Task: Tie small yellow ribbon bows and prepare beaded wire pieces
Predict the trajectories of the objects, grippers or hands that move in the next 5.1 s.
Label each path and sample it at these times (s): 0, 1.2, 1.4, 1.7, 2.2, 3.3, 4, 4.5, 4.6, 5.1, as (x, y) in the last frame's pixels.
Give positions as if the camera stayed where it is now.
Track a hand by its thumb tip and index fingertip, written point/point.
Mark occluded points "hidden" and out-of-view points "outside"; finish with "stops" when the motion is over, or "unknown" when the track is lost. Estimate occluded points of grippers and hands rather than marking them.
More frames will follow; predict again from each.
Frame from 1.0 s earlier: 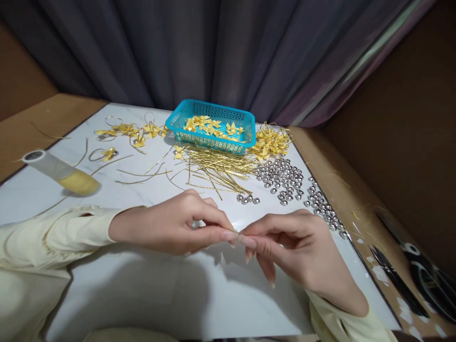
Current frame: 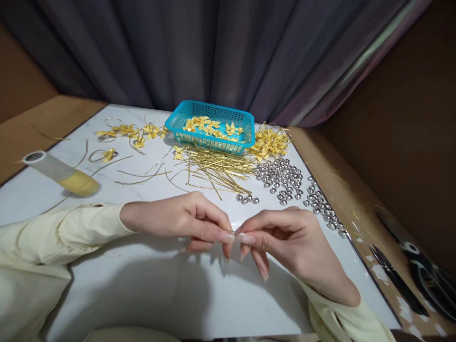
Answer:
short thin gold wire: (235, 234) (232, 237) (232, 237) (232, 237) (230, 237) (230, 227) (227, 235) stops
left hand: (236, 242)/(228, 265) (232, 248)/(226, 275) (232, 248)/(225, 274) (231, 250)/(224, 279) (228, 247)/(215, 272) (230, 238)/(215, 240) (227, 244)/(213, 246) (228, 244)/(214, 247) (228, 244)/(213, 248) (227, 249)/(211, 251)
right hand: (235, 241)/(239, 247) (233, 240)/(237, 252) (234, 241)/(237, 253) (234, 242)/(237, 254) (231, 241)/(236, 252) (232, 237)/(236, 244) (229, 237)/(230, 247) stops

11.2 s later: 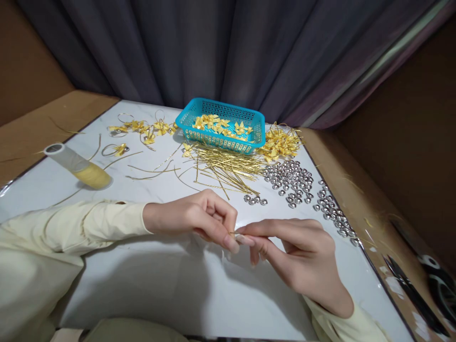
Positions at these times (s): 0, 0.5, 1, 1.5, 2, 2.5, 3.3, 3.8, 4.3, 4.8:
short thin gold wire: (234, 234) (234, 234) (234, 234) (250, 236) (257, 229) (242, 234) (238, 240) stops
left hand: (241, 252)/(220, 242) (243, 253)/(219, 245) (243, 253)/(220, 245) (251, 250)/(246, 253) (253, 237)/(253, 238) (243, 248)/(240, 252) (240, 256)/(241, 259) stops
right hand: (244, 234)/(238, 238) (243, 237)/(238, 242) (242, 235)/(237, 242) (253, 223)/(249, 234) (259, 220)/(255, 228) (264, 231)/(246, 234) (253, 240)/(241, 245) stops

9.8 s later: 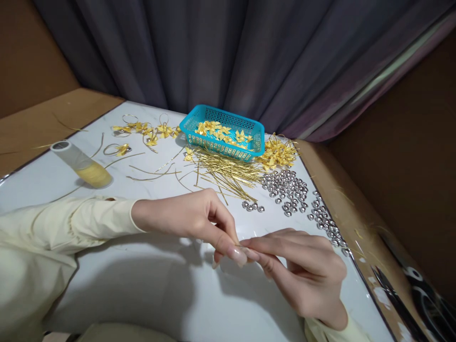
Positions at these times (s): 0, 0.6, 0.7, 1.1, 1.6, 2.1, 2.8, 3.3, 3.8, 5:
short thin gold wire: (240, 246) (244, 243) (244, 243) (244, 242) (242, 242) (240, 244) (244, 244) (247, 243) (244, 239) (239, 228)
left hand: (243, 261)/(241, 268) (247, 257)/(242, 261) (248, 256)/(243, 262) (249, 258)/(243, 262) (246, 256)/(243, 263) (243, 257)/(241, 264) (249, 255)/(240, 261) (252, 255)/(242, 261) (247, 225)/(241, 246) (245, 223)/(241, 238)
right hand: (252, 248)/(239, 253) (258, 246)/(245, 251) (258, 245)/(246, 250) (256, 245)/(246, 250) (255, 244)/(244, 250) (252, 248)/(243, 254) (253, 246)/(246, 257) (257, 246)/(249, 258) (252, 243)/(247, 260) (242, 230)/(241, 249)

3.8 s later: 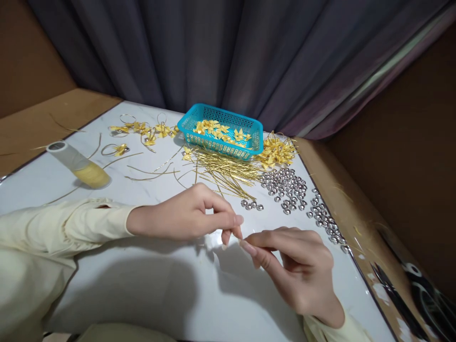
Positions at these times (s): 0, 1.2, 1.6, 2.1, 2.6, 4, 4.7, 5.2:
short thin gold wire: (242, 237) (237, 227) (235, 228) (236, 228) (243, 229) (237, 232) (249, 224) (243, 228)
left hand: (244, 223)/(239, 245) (243, 222)/(238, 236) (237, 219)/(238, 237) (239, 217)/(239, 238) (245, 212)/(235, 228) (237, 231)/(231, 217) (241, 230)/(235, 236) (241, 231)/(232, 243)
right hand: (249, 241)/(244, 259) (239, 229)/(239, 248) (238, 230)/(234, 246) (239, 231)/(237, 248) (247, 227)/(247, 244) (243, 230)/(238, 246) (260, 226)/(251, 235) (258, 234)/(243, 242)

